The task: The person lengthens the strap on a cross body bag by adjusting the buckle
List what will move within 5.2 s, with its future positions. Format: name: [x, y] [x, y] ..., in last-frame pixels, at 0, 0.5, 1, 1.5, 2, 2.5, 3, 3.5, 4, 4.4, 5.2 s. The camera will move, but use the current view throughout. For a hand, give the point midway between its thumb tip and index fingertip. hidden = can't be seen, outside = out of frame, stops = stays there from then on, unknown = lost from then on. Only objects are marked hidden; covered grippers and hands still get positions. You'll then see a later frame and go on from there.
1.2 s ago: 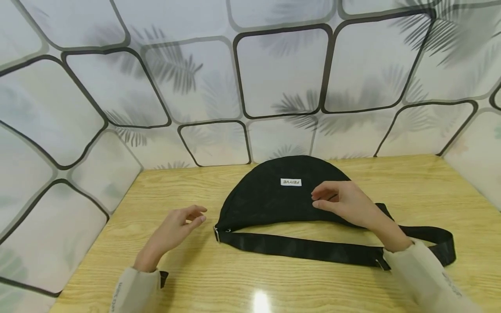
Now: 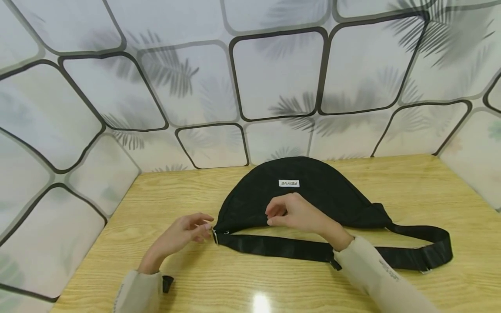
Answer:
left hand: [213, 222] [216, 224] [219, 225] [220, 222] [226, 219] [225, 230] [227, 228] [228, 223] stops
right hand: [267, 220] [255, 231] [249, 236] [243, 236] [241, 231] [240, 230] [242, 229] [243, 222] [236, 219] [244, 226] [251, 226]

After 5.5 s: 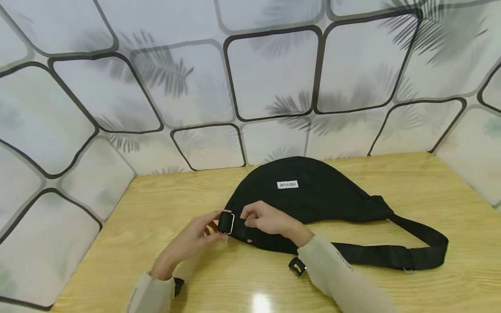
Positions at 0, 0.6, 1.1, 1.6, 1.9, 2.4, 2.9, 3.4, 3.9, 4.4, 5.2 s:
right hand: [244, 224] [254, 227] [239, 217] [232, 218] [225, 224] [224, 226] [226, 225] [237, 222] [249, 223] [259, 221] [276, 220]

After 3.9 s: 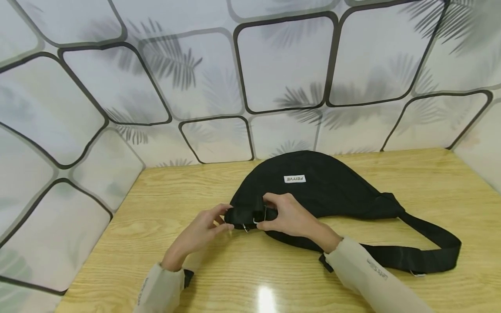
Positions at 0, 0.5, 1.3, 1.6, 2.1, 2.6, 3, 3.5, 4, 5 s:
left hand: [235, 217] [232, 216] [230, 216] [228, 215] [234, 212] [273, 213] [289, 214] stops
right hand: [257, 218] [267, 217] [284, 215] [290, 217] [287, 216] [287, 217] [286, 216] [294, 212] [302, 215] [298, 215]

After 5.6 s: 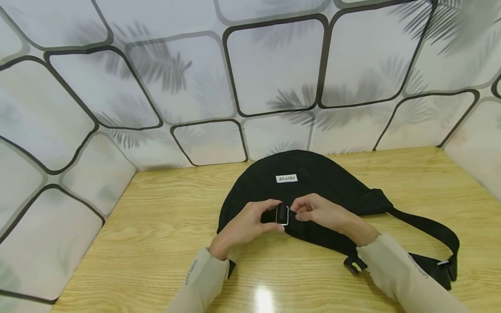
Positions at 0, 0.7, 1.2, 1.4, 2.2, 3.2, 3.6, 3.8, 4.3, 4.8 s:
right hand: [293, 219] [299, 218] [290, 215] [295, 216] [289, 209] [279, 216] [278, 215] [280, 215] [286, 217] [294, 216]

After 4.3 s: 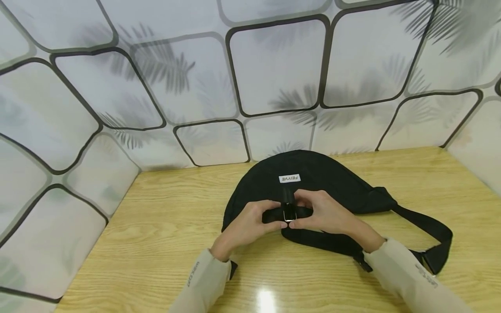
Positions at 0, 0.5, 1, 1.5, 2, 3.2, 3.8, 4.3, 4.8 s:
left hand: [286, 215] [284, 216] [279, 215] [269, 214] [264, 214] [309, 209] [307, 216] [312, 219] [304, 212]
right hand: [289, 216] [296, 216] [306, 213] [317, 212] [314, 213] [309, 212] [321, 216] [313, 215] [321, 215]

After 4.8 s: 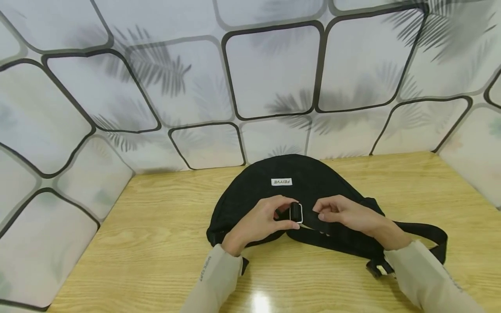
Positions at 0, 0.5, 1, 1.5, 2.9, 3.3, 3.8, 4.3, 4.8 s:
left hand: [300, 215] [305, 222] [302, 218] [303, 226] [308, 220] [306, 212] [304, 214] [302, 214] [296, 216]
right hand: [316, 218] [309, 216] [321, 222] [310, 214] [312, 209] [302, 214] [301, 215] [307, 214] [315, 216]

